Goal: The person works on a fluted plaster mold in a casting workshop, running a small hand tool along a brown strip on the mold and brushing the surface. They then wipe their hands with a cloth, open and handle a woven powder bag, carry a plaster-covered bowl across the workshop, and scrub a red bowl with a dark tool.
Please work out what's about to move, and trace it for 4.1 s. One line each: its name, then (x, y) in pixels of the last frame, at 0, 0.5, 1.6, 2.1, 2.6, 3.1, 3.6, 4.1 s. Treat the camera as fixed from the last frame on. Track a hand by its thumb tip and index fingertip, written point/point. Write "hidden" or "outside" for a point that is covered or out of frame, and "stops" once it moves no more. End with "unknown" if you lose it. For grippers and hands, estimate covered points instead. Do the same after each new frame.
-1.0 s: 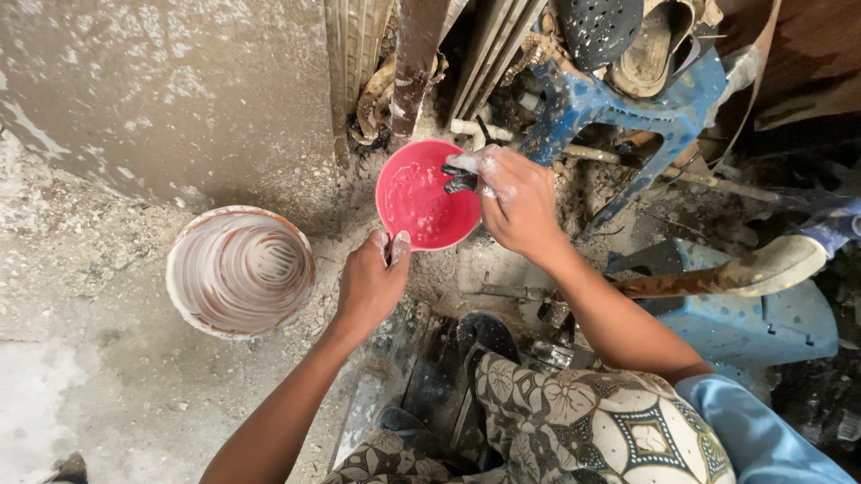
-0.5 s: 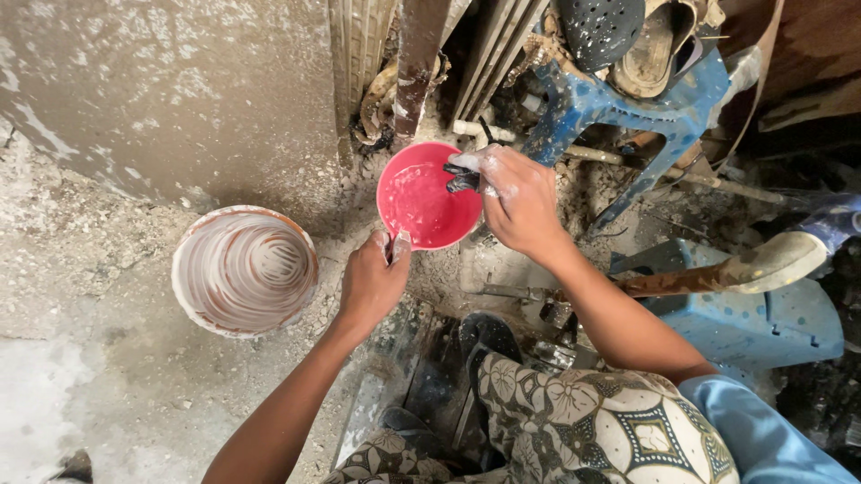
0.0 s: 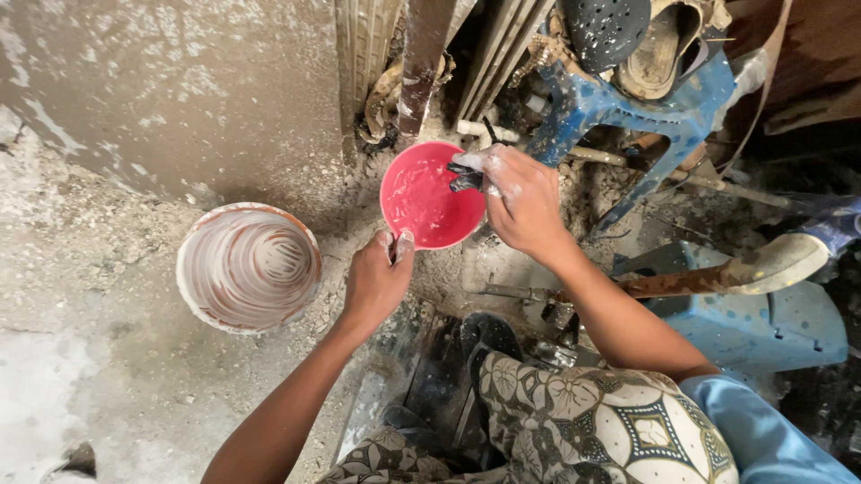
red plastic bowl with handle: (433, 195) (433, 196) (429, 197) (428, 200) (430, 203) (431, 206) (427, 207) (422, 211)
left hand: (406, 238)/(399, 249) (408, 241)/(404, 250) (405, 242)/(406, 256) (406, 242)/(404, 254) (408, 245)/(405, 256) (411, 247)/(405, 257) (408, 251)/(409, 263) (406, 251)/(401, 264)

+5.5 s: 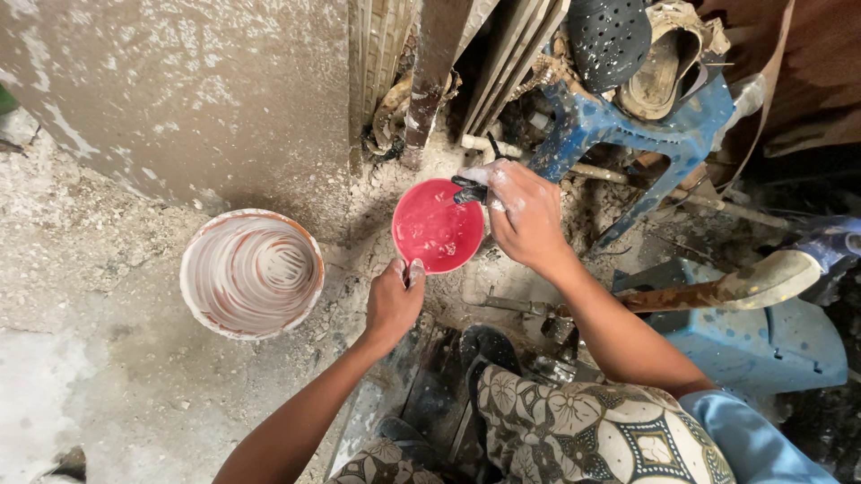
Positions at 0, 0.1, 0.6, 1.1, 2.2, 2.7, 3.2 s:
red plastic bowl with handle: (437, 226) (440, 224) (440, 216) (439, 215) (436, 210) stops
left hand: (418, 266)/(413, 278) (419, 264)/(414, 276) (418, 258)/(411, 267) (418, 256)/(412, 266) (418, 255)/(412, 268) (416, 249)/(411, 261) (416, 249)/(412, 260)
right hand: (499, 200)/(474, 174) (499, 198)/(477, 172) (501, 195)/(477, 173) (496, 186)/(485, 173) (497, 181)/(485, 169) stops

